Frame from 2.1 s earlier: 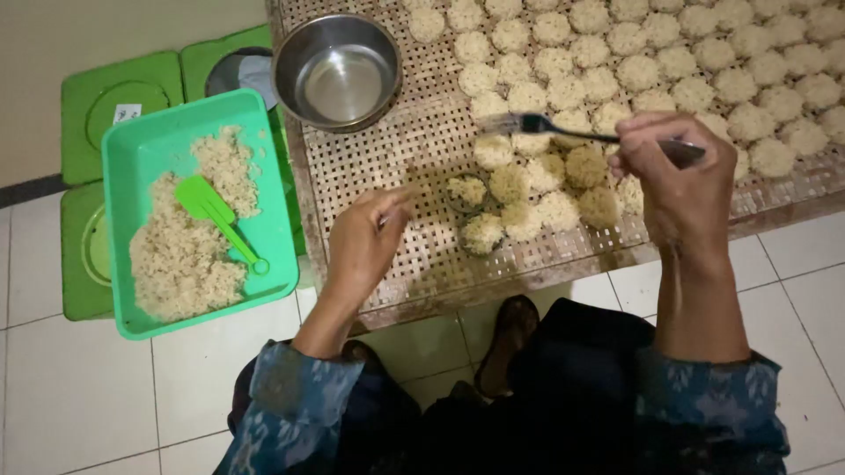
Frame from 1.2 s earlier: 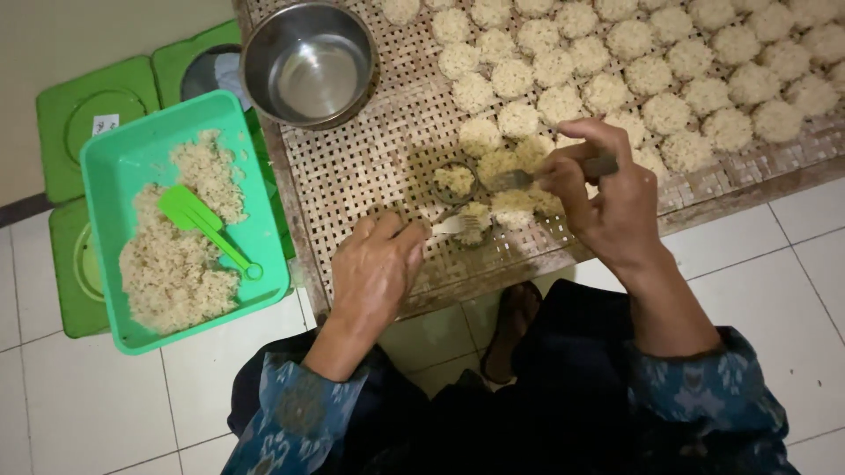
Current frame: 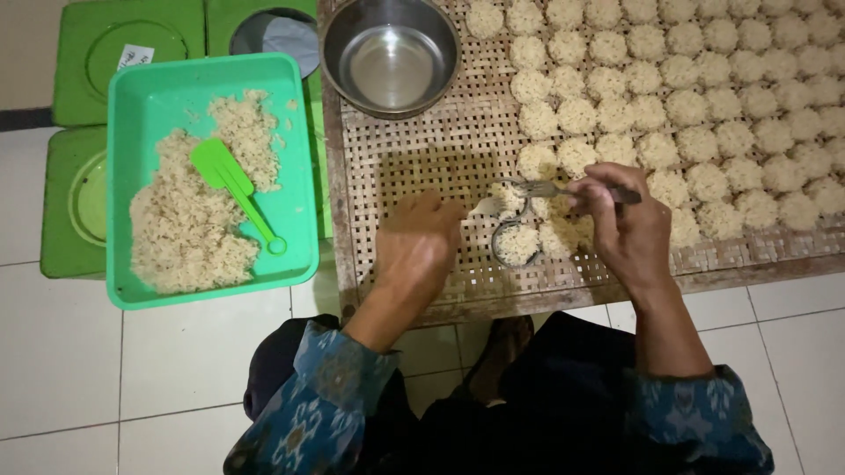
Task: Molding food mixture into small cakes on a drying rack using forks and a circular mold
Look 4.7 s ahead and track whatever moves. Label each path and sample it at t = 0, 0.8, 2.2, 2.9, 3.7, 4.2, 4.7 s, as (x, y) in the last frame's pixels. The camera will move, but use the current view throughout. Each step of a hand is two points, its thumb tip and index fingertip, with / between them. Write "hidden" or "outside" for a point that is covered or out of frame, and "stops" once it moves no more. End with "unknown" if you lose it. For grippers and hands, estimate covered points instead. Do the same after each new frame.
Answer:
metal fork with dark handle: (570, 191) (587, 191) (577, 188) (553, 192) (571, 193) (578, 201) (566, 204)
left hand: (452, 219)/(461, 217) (449, 210)/(464, 212) (433, 208)/(450, 209) (452, 208)/(472, 206) (443, 213)/(464, 212) (437, 214)/(458, 212) (437, 221)/(462, 216)
right hand: (600, 183)/(592, 168) (615, 180)/(608, 166) (603, 184)/(593, 176) (569, 191)/(557, 184) (593, 187)/(582, 177) (604, 189)/(590, 184) (585, 193)/(572, 189)

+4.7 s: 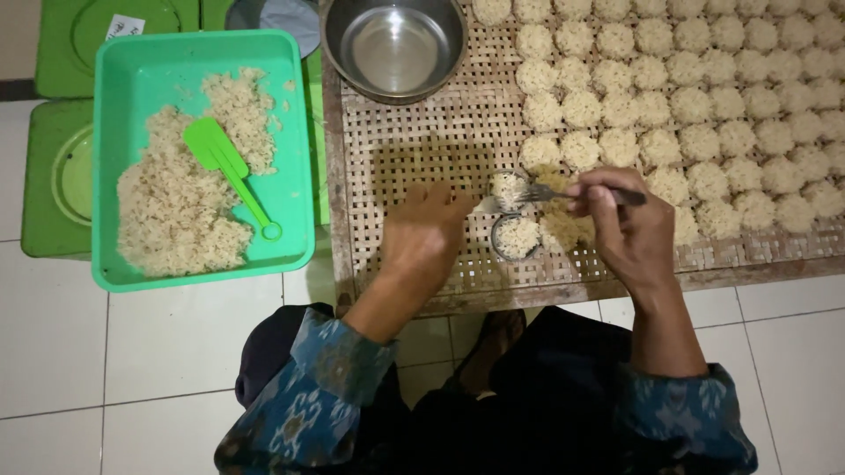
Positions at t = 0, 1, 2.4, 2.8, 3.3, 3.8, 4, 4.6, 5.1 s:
metal fork with dark handle: (578, 195) (568, 177) (608, 202) (579, 217) (587, 219) (581, 224) (603, 219) (581, 218) (589, 212)
silver metal fork: (469, 211) (458, 187) (478, 213) (482, 227) (485, 226) (474, 217) (479, 219) (484, 219) (475, 217)
left hand: (446, 207)/(471, 203) (444, 188)/(451, 197) (459, 201)/(473, 206) (464, 220)/(476, 226) (456, 226)/(476, 228) (447, 216)/(466, 220) (448, 220)/(470, 223) (453, 216)/(478, 215) (449, 215)/(467, 216)
right hand: (599, 185)/(586, 180) (587, 171)/(572, 165) (630, 187)/(632, 160) (594, 204)/(585, 183) (608, 205)/(598, 187) (593, 217)/(579, 199) (619, 210)/(606, 193) (592, 218)/(585, 195) (598, 209)/(589, 191)

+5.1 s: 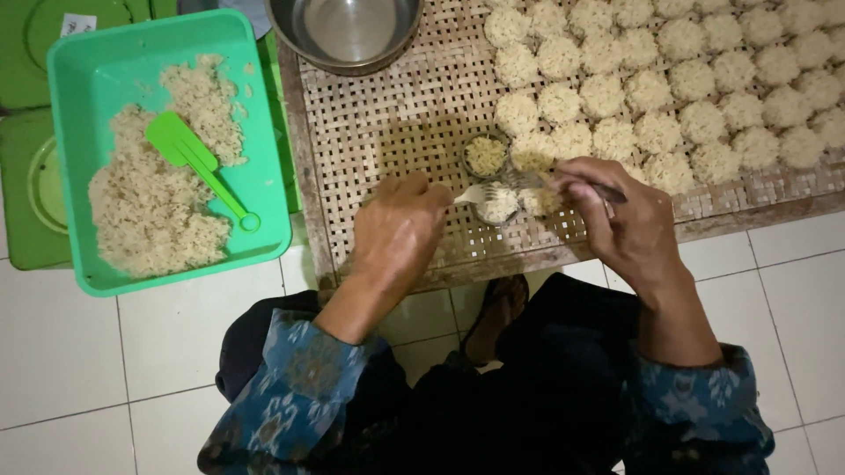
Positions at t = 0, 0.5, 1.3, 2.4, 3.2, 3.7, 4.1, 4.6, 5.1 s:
metal fork with dark handle: (565, 185) (551, 188) (569, 190) (542, 193) (570, 188) (558, 194) (563, 192) (567, 184) (547, 192)
silver metal fork: (449, 202) (443, 202) (440, 209) (425, 207) (452, 209) (457, 213) (458, 211) (450, 200) (437, 204)
left hand: (422, 203)/(441, 201) (421, 203)/(437, 205) (421, 204)/(432, 210) (413, 212)/(422, 207) (434, 206)/(440, 206) (439, 220)/(445, 217) (434, 208)/(449, 209) (422, 200)/(442, 202) (410, 199)/(432, 201)
right hand: (574, 180)/(563, 162) (571, 184)/(558, 169) (582, 177)/(574, 164) (556, 187)/(541, 181) (589, 177)/(575, 165) (571, 180)/(557, 170) (570, 180)/(560, 175) (577, 175)/(565, 164) (557, 184)/(540, 172)

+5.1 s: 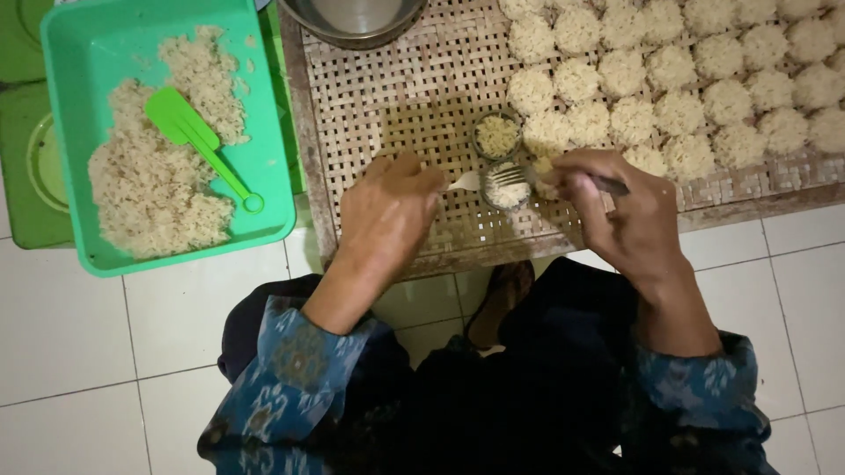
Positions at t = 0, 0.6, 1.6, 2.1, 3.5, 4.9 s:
metal fork with dark handle: (560, 177) (571, 168) (587, 175) (495, 175) outside outside
silver metal fork: (444, 189) (453, 183) (435, 175) (444, 119) outside outside
green plastic spatula: (201, 142) (201, 142) (201, 142) (201, 142) (178, 162) (159, 178)
stainless steel bowl: (353, 5) (353, 5) (353, 5) (353, 5) (353, 5) outside
left hand: (417, 184)/(439, 185) (428, 180)/(435, 187) (422, 173)/(427, 174) (412, 154)/(448, 142) outside outside
right hand: (570, 169)/(553, 157) (586, 164)/(579, 152) (606, 171)/(589, 160) (492, 157)/(469, 148) (171, 214)/(183, 205) (378, 90)/(366, 53)

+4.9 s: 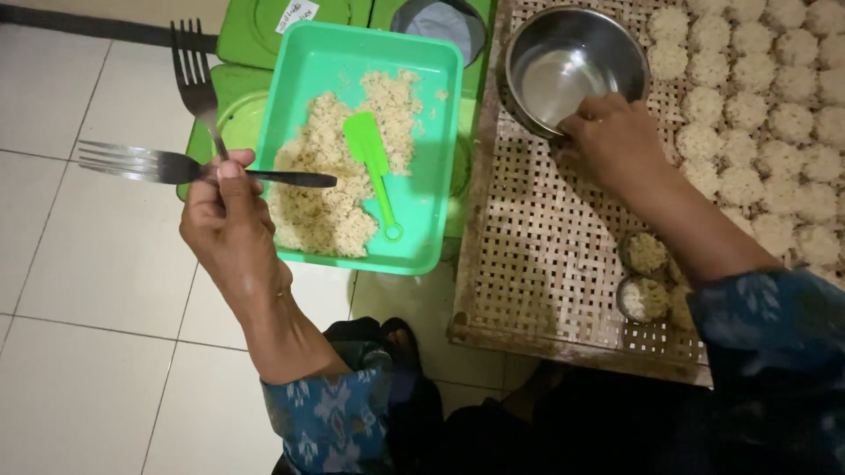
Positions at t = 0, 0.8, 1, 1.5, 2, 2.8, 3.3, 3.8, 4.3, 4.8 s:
metal fork with dark handle: (211, 172) (224, 174) (222, 177) (203, 180) (177, 250) (235, 266) (257, 266) (261, 262) (262, 267) (218, 194)
silver metal fork: (216, 135) (231, 140) (222, 143) (194, 149) (147, 233) (211, 259) (232, 257) (237, 254) (241, 258) (210, 162)
green plastic spatula: (374, 169) (374, 169) (374, 169) (374, 169) (358, 177) (392, 202) (383, 252) (377, 219) (396, 150) (395, 241)
stainless steel bowl: (576, 73) (578, 9) (577, 1) outside stops
left hand: (226, 163)/(247, 158) (237, 166)/(259, 164) (227, 170)/(251, 178) (204, 173)/(233, 181) (170, 246)/(186, 244) (222, 260)/(228, 259) (254, 257)/(252, 257) (256, 256)/(255, 254) (251, 262)/(258, 260) (233, 177)/(264, 185)
right hand: (562, 155)/(563, 121) (586, 64)/(570, 48) (597, 14)/(596, 11) (581, 9)/outside (376, 225)/(371, 195) (445, 203)/(426, 204) (389, 259)/(375, 268) (374, 230)/(363, 215) (410, 154)/(402, 147) (361, 179)/(356, 149)

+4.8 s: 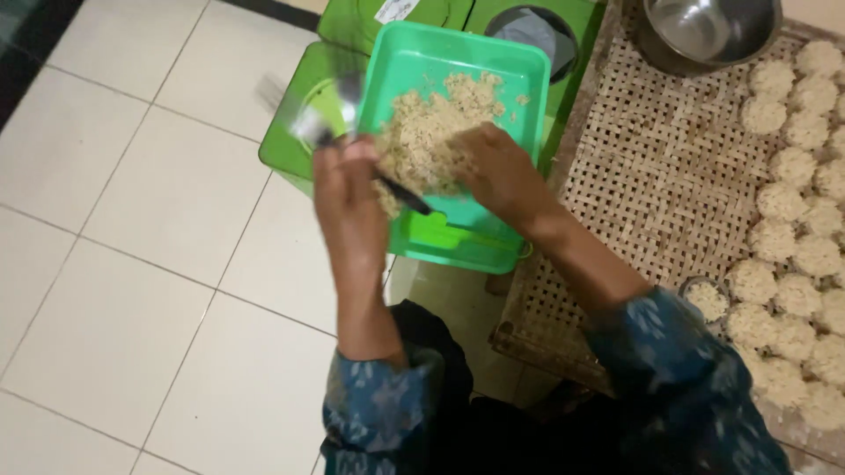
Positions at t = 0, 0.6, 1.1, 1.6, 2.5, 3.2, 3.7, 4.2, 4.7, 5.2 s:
metal fork with dark handle: (350, 158) (367, 158) (377, 158) (381, 157) (411, 152) (511, 164) (604, 226) (622, 224) (614, 227) (615, 221)
silver metal fork: (351, 129) (372, 131) (386, 135) (390, 131) (420, 127) (528, 147) (630, 212) (648, 215) (642, 218) (639, 214)
small clump of rice mixture: hidden hidden hidden hidden (486, 124) (698, 203) (721, 287) (717, 294) stops
left hand: (369, 145)/(387, 158) (374, 151)/(397, 164) (388, 153)/(408, 168) (393, 155)/(413, 172) (421, 150)/(437, 165) (520, 166)/(526, 183) (620, 228)/(615, 244) (635, 230)/(628, 249) (626, 227)/(622, 248) (625, 224)/(620, 244)
right hand: (450, 173)/(450, 145) (472, 154)/(484, 129) (511, 147)/(503, 119) (446, 136)/(436, 110) (487, 147)/(469, 103) (702, 213)/(672, 176) (738, 294)/(729, 275) (738, 288)/(730, 278) (774, 300)/(754, 285) (757, 303)/(739, 287)

